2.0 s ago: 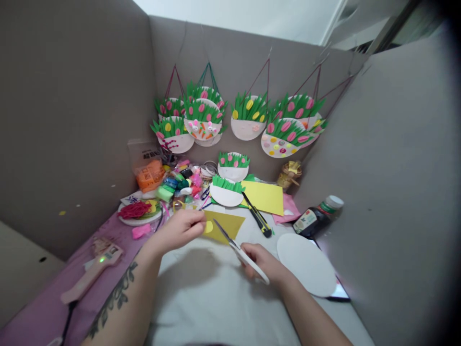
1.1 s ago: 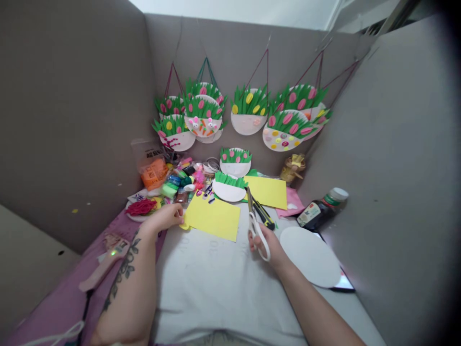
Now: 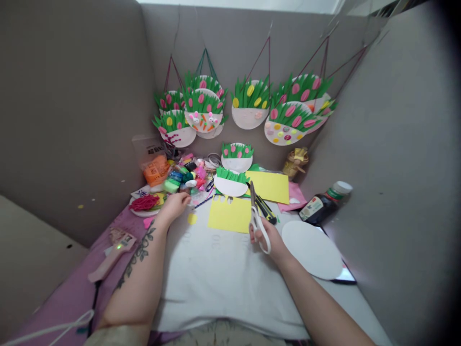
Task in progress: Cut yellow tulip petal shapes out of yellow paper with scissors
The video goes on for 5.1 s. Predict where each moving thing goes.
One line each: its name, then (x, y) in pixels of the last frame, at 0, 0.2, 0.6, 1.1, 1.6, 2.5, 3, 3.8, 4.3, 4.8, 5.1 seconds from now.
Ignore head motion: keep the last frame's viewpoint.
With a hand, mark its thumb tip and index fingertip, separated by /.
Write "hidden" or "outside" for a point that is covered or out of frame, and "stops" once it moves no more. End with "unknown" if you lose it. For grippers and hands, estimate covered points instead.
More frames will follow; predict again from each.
white-handled scissors: (256, 220) (256, 216) (251, 217) (274, 221) (263, 223) (243, 226) (251, 218) stops
yellow paper sheet with cutouts: (230, 214) (230, 214) (233, 213) (259, 199) (242, 189) (208, 170) (224, 179) stops
left hand: (191, 200)/(192, 202) (200, 203)/(202, 202) (220, 213)/(224, 207) (253, 255)/(260, 225) (204, 217)/(228, 194) (213, 198)/(208, 186) (228, 213)/(225, 216) (228, 214)/(226, 220) (224, 212)/(222, 222) (218, 208)/(215, 218) (220, 209)/(217, 219)
right hand: (250, 231)/(252, 230) (252, 223)/(249, 226) (251, 223)/(245, 228) (257, 224)/(259, 218) unknown

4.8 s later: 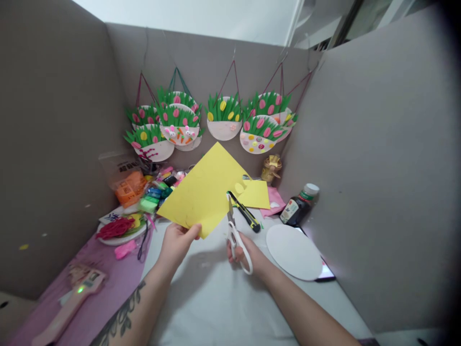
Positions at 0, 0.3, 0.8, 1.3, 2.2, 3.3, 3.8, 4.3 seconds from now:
white-handled scissors: (235, 234) (235, 232) (235, 233) (234, 234) (233, 237) (219, 244) (218, 248) (218, 248)
yellow paper sheet with cutouts: (205, 191) (204, 192) (205, 192) (204, 192) (203, 193) (188, 199) (186, 204) hidden
left hand: (200, 225)/(197, 237) (202, 226)/(199, 238) (200, 227)/(198, 236) (196, 225)/(195, 232) (188, 224)/(186, 223) (205, 236)/(201, 221) (198, 228)/(196, 221) unknown
right hand: (234, 248)/(229, 248) (234, 248)/(230, 247) (236, 247)/(230, 248) (229, 251)/(231, 249) (230, 254)/(232, 251) (214, 264)/(218, 259) (213, 271)/(215, 264) (215, 271)/(217, 264)

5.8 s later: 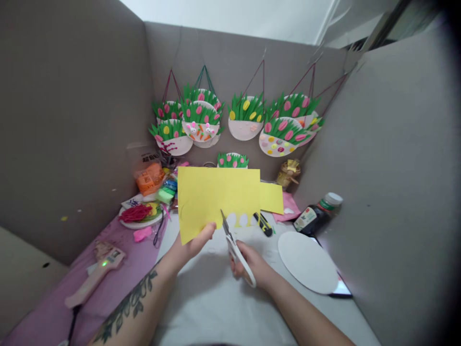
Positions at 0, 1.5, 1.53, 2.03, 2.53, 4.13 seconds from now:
yellow paper sheet with cutouts: (217, 200) (218, 198) (218, 198) (221, 198) (225, 198) (235, 208)

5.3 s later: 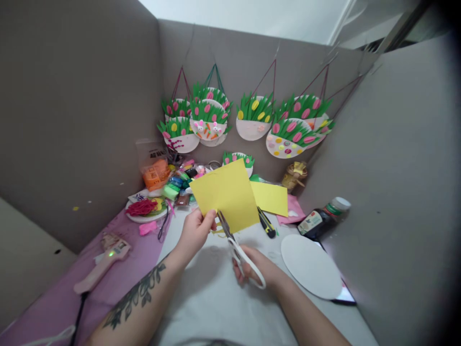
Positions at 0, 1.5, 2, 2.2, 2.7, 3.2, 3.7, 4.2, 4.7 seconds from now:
yellow paper sheet with cutouts: (226, 197) (237, 208) (241, 211) (243, 215) (241, 212) (243, 214) (242, 215) (244, 218) (244, 220)
left hand: (215, 212)/(214, 226) (217, 218)/(214, 228) (216, 218)/(212, 228) (216, 215)/(210, 227) (220, 217)/(216, 231) (220, 217)/(215, 232) stops
right hand: (237, 273)/(236, 265) (243, 270)/(240, 261) stops

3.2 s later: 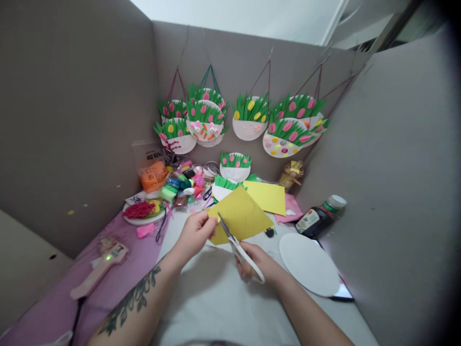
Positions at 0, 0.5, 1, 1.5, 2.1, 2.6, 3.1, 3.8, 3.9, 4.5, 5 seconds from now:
yellow paper sheet with cutouts: (240, 214) (240, 216) (241, 218) (241, 220) (242, 222) (240, 226) (234, 227) (225, 228) (225, 228) (217, 228) (214, 228)

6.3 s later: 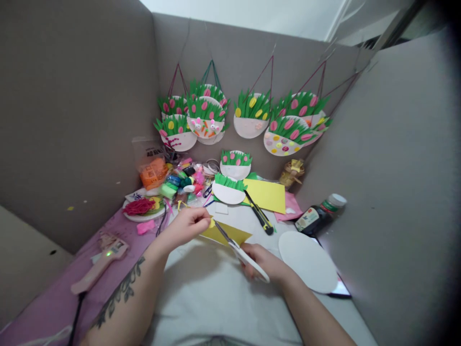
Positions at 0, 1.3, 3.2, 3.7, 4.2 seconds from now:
white-handled scissors: (238, 249) (251, 245) (270, 227) (283, 223) (282, 223)
yellow paper sheet with cutouts: (220, 233) (239, 235) (230, 219) (240, 212) (230, 202)
yellow paper petal: (211, 223) (189, 223) (193, 223) hidden hidden
left hand: (208, 221)/(204, 228) (190, 218)/(192, 220) (248, 245)/(246, 227) (214, 206)/(214, 199) (214, 214)/(214, 207)
right hand: (249, 275)/(244, 267) (251, 265)/(252, 259) (268, 235)/(254, 230) (281, 227)/(267, 229) (277, 225)/(271, 224)

